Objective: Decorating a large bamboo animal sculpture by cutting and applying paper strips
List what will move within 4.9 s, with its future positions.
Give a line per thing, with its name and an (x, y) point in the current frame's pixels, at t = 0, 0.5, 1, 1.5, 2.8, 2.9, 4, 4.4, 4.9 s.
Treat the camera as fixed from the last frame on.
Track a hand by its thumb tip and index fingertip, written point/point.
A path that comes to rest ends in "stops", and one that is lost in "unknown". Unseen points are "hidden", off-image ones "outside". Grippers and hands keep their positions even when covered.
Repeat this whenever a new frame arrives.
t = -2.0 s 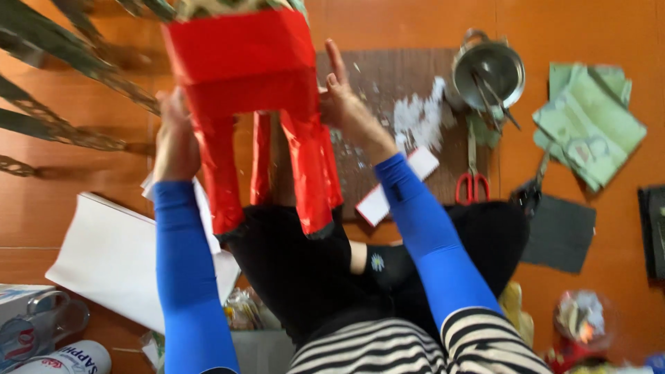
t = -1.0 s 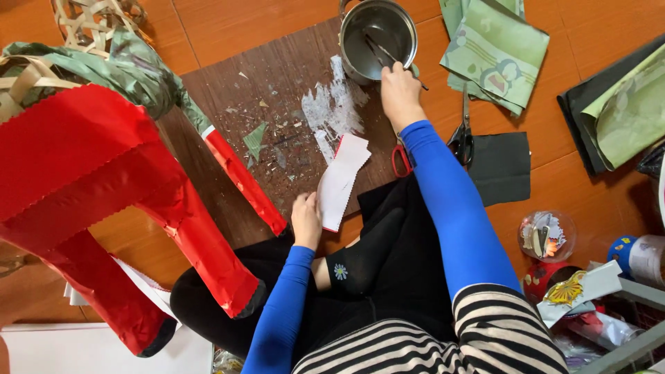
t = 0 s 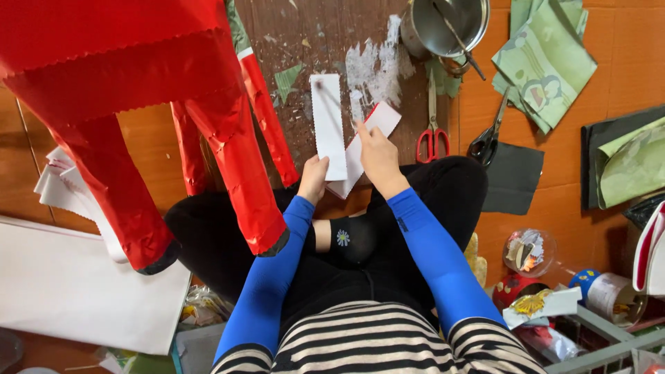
red and white paper strip: (328, 125) (329, 120) (330, 121) (329, 127) (325, 142) (331, 173) (377, 299) outside outside
thin glue brush: (338, 107) (361, 189) (361, 141) (353, 107) (463, 57) stops
left hand: (327, 155)/(330, 154) (325, 150)/(329, 149) (324, 150)/(326, 149) (321, 155)/(324, 152) (299, 134)/(305, 124) (311, 153)/(322, 145) (364, 290)/(354, 293) outside outside
right hand: (369, 140)/(356, 122) (385, 223)/(377, 209) (387, 187)/(377, 162) (367, 147)/(362, 124) (434, 188)/(425, 166) (458, 148)/(453, 127) (375, 199)/(367, 173) (322, 46)/(301, 11) outside

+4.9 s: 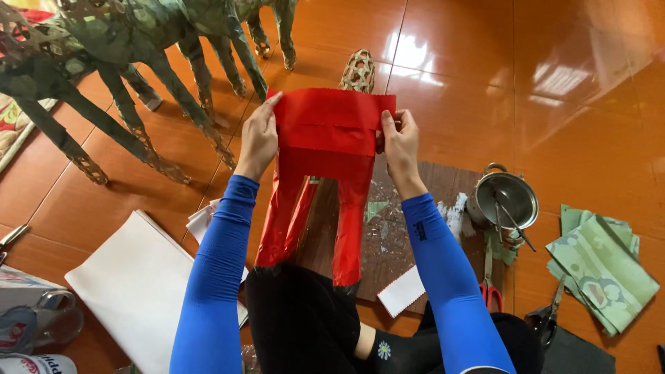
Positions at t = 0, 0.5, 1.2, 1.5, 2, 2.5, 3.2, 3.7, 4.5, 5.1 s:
bamboo animal sculpture with red and green paper: (327, 145) (324, 142) (327, 136) (326, 136) (332, 136) (335, 124) (361, 157) (353, 162) (362, 164) (365, 138)
red and white paper strip: (403, 291) (403, 291) (403, 291) (403, 291) (403, 291) (403, 291) (403, 291) (403, 291) (403, 291) (420, 248)
left hand: (271, 111)/(284, 89) (274, 119)/(287, 100) (285, 119)/(292, 122) (282, 121)/(287, 121) (284, 124)/(289, 126) (283, 205)/(277, 175) (341, 228)/(331, 199) (347, 245)/(341, 221) (351, 251)/(349, 237) (391, 281)/(381, 262)
right hand: (387, 110)/(385, 119) (377, 121)/(371, 106) (369, 110)/(362, 111) (379, 126)/(380, 111) (385, 125)/(376, 109) (356, 226)/(360, 194) (364, 244)/(368, 227) (367, 236)/(365, 222) (369, 237)/(388, 212) (398, 274)/(400, 260)

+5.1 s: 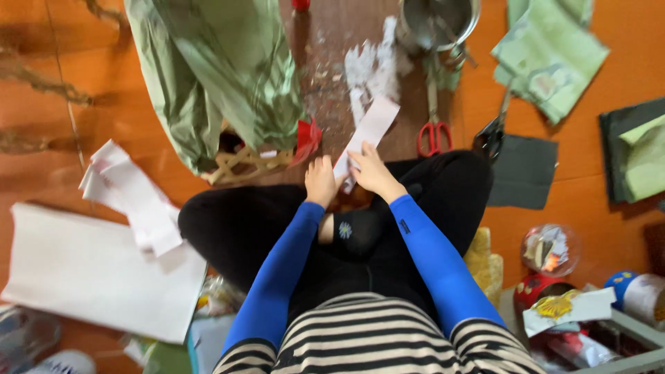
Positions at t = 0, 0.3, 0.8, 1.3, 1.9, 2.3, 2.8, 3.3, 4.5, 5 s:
red and white paper strip: (367, 135) (365, 141) (347, 131) (334, 145) (336, 140) (333, 132) (336, 139) (335, 139) (294, 248) (196, 234)
thin glue brush: (432, 31) (432, 31) (421, 36) (392, 115) (340, 140) (351, 188) (357, 127) (410, 84) (426, 53) (426, 53)
thin dark glue stick: (455, 42) (455, 42) (426, 40) (399, 118) (350, 142) (359, 189) (362, 128) (414, 85) (434, 57) (434, 57)
left hand: (347, 176)/(330, 160) (343, 173)/(334, 162) (340, 167)/(337, 156) (339, 161)/(335, 162) (319, 165)/(320, 153) (318, 163)/(327, 151) (331, 165)/(337, 161) (328, 170)/(333, 164) (278, 239)/(274, 241) (154, 200)/(151, 191)
right hand: (352, 169)/(350, 152) (405, 89)/(410, 76) (428, 66)/(434, 63) (409, 135)/(404, 120) (372, 183)/(368, 161) (384, 236)/(378, 211) (375, 163)/(376, 151) (410, 116)/(413, 102) (326, 198)/(316, 194) (306, 142)/(300, 143)

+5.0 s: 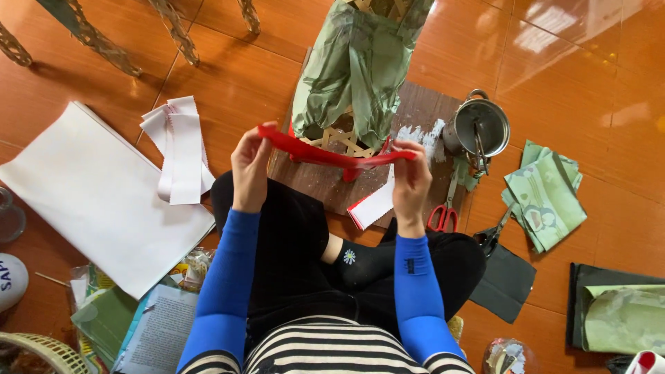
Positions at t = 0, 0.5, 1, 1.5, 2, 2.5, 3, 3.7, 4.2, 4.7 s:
bamboo animal sculpture with red and green paper: (353, 73) (353, 73) (357, 90) (366, 89) (365, 91) (358, 88) stops
red and white paper strip: (335, 158) (334, 151) (338, 157) (344, 153) (345, 152) (356, 179) stops
red and white paper strip: (374, 206) (374, 206) (374, 206) (374, 206) (374, 206) (374, 206) (381, 213) (384, 214) (371, 188) (362, 199)
thin glue brush: (478, 145) (478, 145) (478, 145) (478, 145) (478, 145) (478, 145) (483, 152) (489, 161) (449, 165) (385, 184)
left hand: (273, 139)/(274, 132) (277, 112)/(286, 117) (285, 118)/(293, 100) (279, 136)/(272, 100) (283, 133)/(286, 104) (260, 134)/(268, 125) (357, 235)/(354, 215) (359, 224)/(361, 218) (367, 207)/(363, 208) (361, 222)/(349, 221)
right hand: (395, 156)/(390, 155) (392, 142)/(382, 143) (392, 144)/(394, 120) (381, 170)/(402, 131) (383, 152)/(388, 120) (395, 165)/(390, 149) (366, 227)/(379, 209) (482, 181)/(482, 180) (443, 208)/(443, 197) (391, 223)/(388, 205)

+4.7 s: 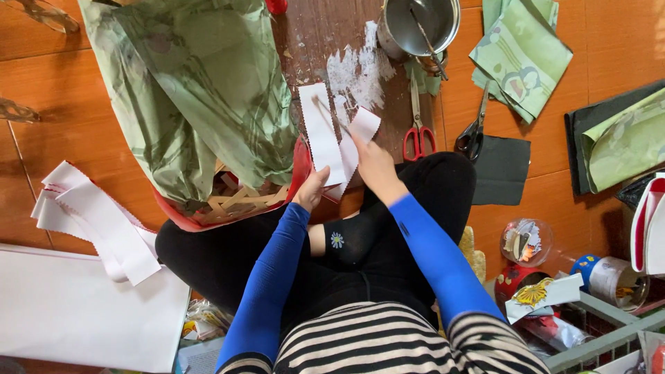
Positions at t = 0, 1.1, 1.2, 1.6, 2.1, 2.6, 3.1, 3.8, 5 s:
bamboo animal sculpture with red and green paper: (197, 104) (197, 104) (197, 104) (197, 104) (197, 104) (197, 104) (197, 104) (197, 104) (192, 60)
red and white paper strip: (321, 133) (316, 133) (315, 132) (318, 138) (335, 155) (330, 241) (183, 303) (181, 242) (214, 236)
thin glue brush: (335, 117) (320, 112) (320, 110) (411, 55) (428, 38) stops
left hand: (331, 162)/(320, 162) (315, 163)/(319, 158) (313, 163)/(316, 159) (315, 168)/(317, 163) (297, 171)/(289, 163) (306, 222)/(309, 225) (86, 221)/(118, 212) (78, 132)/(124, 151) (127, 192)/(113, 113)
right hand: (363, 153)/(350, 135) (341, 143)/(328, 127) (344, 143)/(330, 125) (412, 88)/(408, 69) (328, 176)/(326, 174) (332, 178)/(320, 171) (310, 142)/(303, 136) (293, 124)/(282, 133) (279, 164)/(282, 78)

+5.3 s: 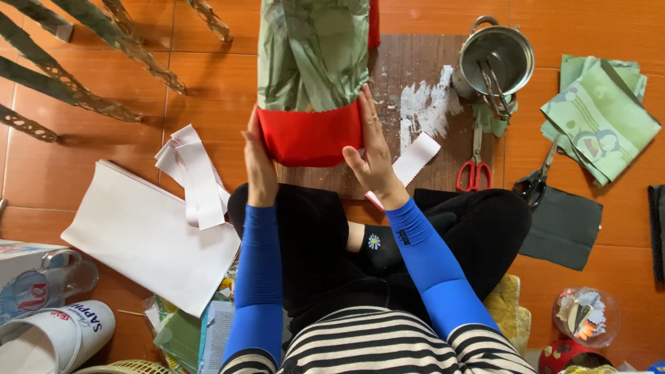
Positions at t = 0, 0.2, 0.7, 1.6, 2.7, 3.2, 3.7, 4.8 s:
bamboo animal sculpture with red and green paper: (314, 73) (315, 85) (315, 85) (325, 25) (329, 55) (338, 60) (339, 66) (345, 64)
red and white paper strip: (311, 133) (328, 138) (328, 138) (301, 156) (307, 163) (328, 154) (333, 154) (335, 162)
left hand: (240, 136)/(258, 101) (239, 148)/(246, 134) (391, 205)/(381, 184) (282, 102)/(289, 61) (310, 81)/(303, 48) (317, 83)/(316, 57) (327, 84)/(327, 67) (285, 74)/(289, 45)
right hand: (340, 152)/(359, 94) (390, 149)/(399, 113) (401, 188)/(406, 177) (347, 54)/outside (322, 85)/(381, 1) (342, 97)/(392, 16) (342, 102)/(385, 21) (367, 83)/(416, 2)

